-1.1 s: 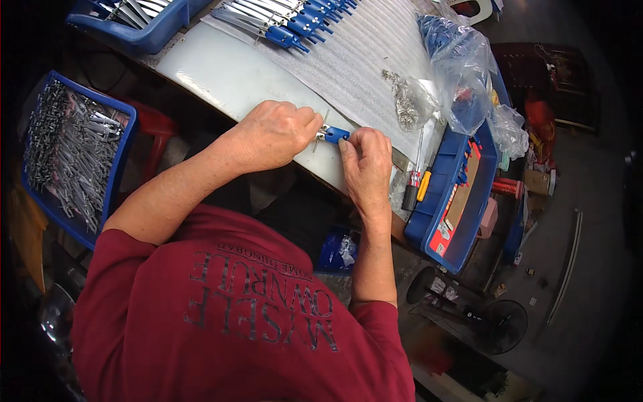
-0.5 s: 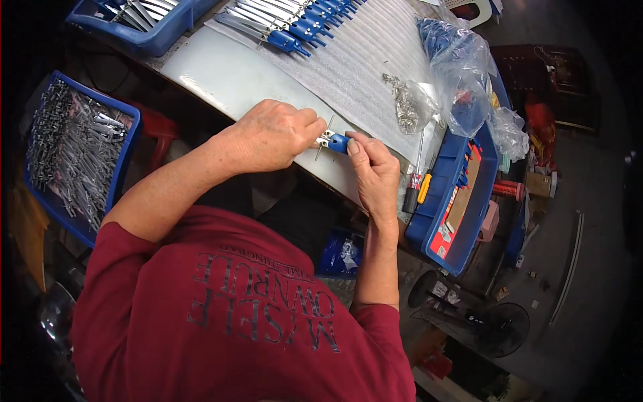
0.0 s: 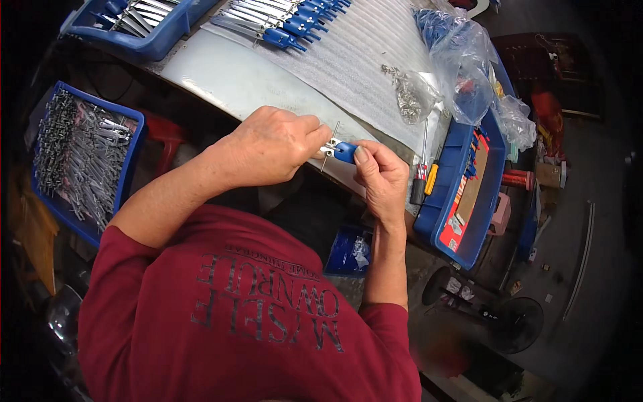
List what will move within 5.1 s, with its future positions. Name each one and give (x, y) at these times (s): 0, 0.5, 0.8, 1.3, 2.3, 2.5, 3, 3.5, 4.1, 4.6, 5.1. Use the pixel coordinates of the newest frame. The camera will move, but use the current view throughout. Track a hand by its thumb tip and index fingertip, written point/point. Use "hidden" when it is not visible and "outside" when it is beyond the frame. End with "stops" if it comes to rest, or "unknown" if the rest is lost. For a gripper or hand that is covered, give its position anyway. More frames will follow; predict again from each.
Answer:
metal drawing compass with blue head: (333, 149) (335, 146) (329, 151) (324, 111) outside outside outside outside outside outside outside
left hand: (311, 152)/(317, 138) (312, 150)/(319, 136) (309, 157)/(313, 143) (302, 119)/(306, 101) outside outside outside outside outside outside outside
right hand: (355, 150)/(349, 149) (370, 143)/(351, 148) (351, 152)/(347, 158) (368, 144)/(362, 134) (357, 162)/(356, 155) (357, 164)/(356, 157) (357, 169)/(355, 163) (357, 169)/(356, 163) (358, 168)/(356, 161) (358, 162)/(357, 156) (357, 156)/(357, 149)

